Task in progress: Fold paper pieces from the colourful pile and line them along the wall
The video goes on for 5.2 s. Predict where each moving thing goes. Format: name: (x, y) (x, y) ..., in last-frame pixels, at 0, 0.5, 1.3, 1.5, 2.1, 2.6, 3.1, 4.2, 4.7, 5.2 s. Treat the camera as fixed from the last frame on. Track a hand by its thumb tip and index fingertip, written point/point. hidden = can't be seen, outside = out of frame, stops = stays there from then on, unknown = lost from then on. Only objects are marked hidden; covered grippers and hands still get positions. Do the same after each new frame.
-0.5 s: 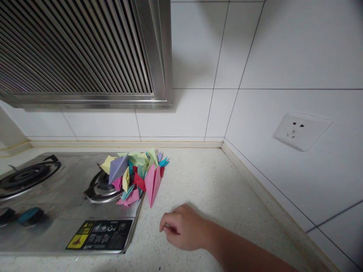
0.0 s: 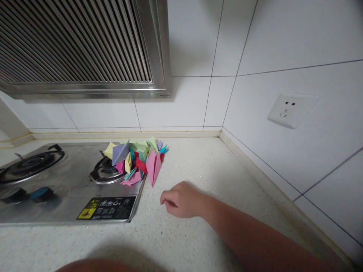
large pink paper airplane: (153, 165) (153, 165) (167, 161) (186, 159) (192, 164) (193, 165) (195, 168) (189, 171) (187, 168) (187, 168)
right hand: (169, 205)/(163, 205) (196, 179)/(191, 178) (205, 174)/(200, 173) (204, 173)/(200, 172) (198, 174)/(195, 172) (199, 171)/(197, 172) (207, 166)/(205, 172) (204, 172)/(201, 168) (205, 171)/(202, 164) (204, 169)/(202, 164)

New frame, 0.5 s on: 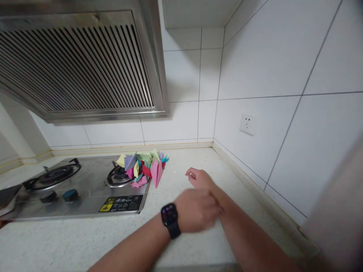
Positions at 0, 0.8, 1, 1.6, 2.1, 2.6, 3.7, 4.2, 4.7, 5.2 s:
large pink paper airplane: (157, 172) (167, 166) (182, 162) (186, 166) (188, 167) (189, 169) (185, 172) (183, 169) stops
left hand: (211, 218)/(215, 213) (164, 179)/(166, 177) (172, 177)/(171, 174) (178, 178)/(176, 174) (178, 179)/(177, 177) (172, 175)/(175, 174) (173, 174)/(174, 172) (171, 172)/(171, 170) stops
right hand: (190, 177)/(187, 177) (197, 173)/(194, 174) (196, 172)/(193, 172) (191, 173)/(189, 173) (192, 171)/(191, 172) (197, 166)/(197, 171) (196, 171)/(193, 169) (196, 170)/(194, 165) stops

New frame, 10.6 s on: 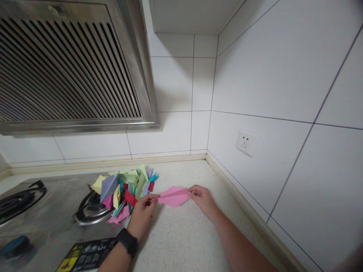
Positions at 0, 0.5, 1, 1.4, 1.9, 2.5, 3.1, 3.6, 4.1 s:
large pink paper airplane: (174, 196) (183, 196) (224, 186) (217, 211) (213, 228) (217, 226) (234, 227) stops
left hand: (158, 199)/(160, 197) (158, 200)/(159, 198) (159, 202)/(159, 200) (161, 204)/(161, 202) (164, 212)/(166, 210) (163, 213)/(165, 211) (163, 214)/(166, 212) (164, 212)/(168, 210) (164, 211)/(168, 210)
right hand: (188, 193)/(187, 193) (196, 192)/(197, 193) (225, 186)/(220, 186) (225, 198)/(224, 199) (231, 236)/(217, 221) (213, 236)/(203, 232) (220, 231)/(215, 228) (225, 228)/(222, 227) (198, 220)/(190, 213)

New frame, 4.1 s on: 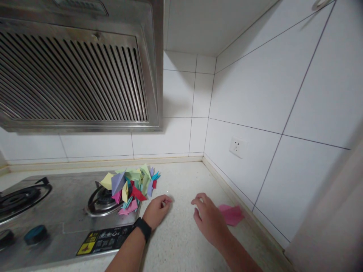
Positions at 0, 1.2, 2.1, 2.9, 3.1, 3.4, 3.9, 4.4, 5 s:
small red folded paper: (138, 193) (138, 193) (138, 195) (141, 194) (142, 194) (147, 191) (168, 195) (166, 194) (169, 197)
left hand: (169, 204)/(172, 203) (172, 208)/(175, 204) (137, 192)/(138, 182) unknown
right hand: (198, 209)/(192, 205) (173, 201)/(170, 199) (173, 206)/(168, 207) (172, 207)/(168, 208) (172, 207)/(168, 208) (172, 206)/(168, 206) (174, 196)/(173, 194) (173, 197)/(172, 195) (171, 197)/(170, 195)

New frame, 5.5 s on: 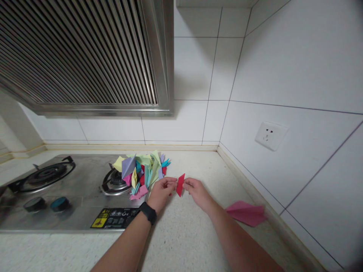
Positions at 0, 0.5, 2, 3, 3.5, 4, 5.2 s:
small red folded paper: (180, 184) (182, 187) (183, 192) (180, 185) stops
left hand: (177, 184)/(177, 181) (180, 187)/(181, 183) (183, 192)/(184, 190) (180, 187)/(180, 184) (180, 187)/(180, 184) (180, 187)/(181, 184) (178, 185)/(179, 181)

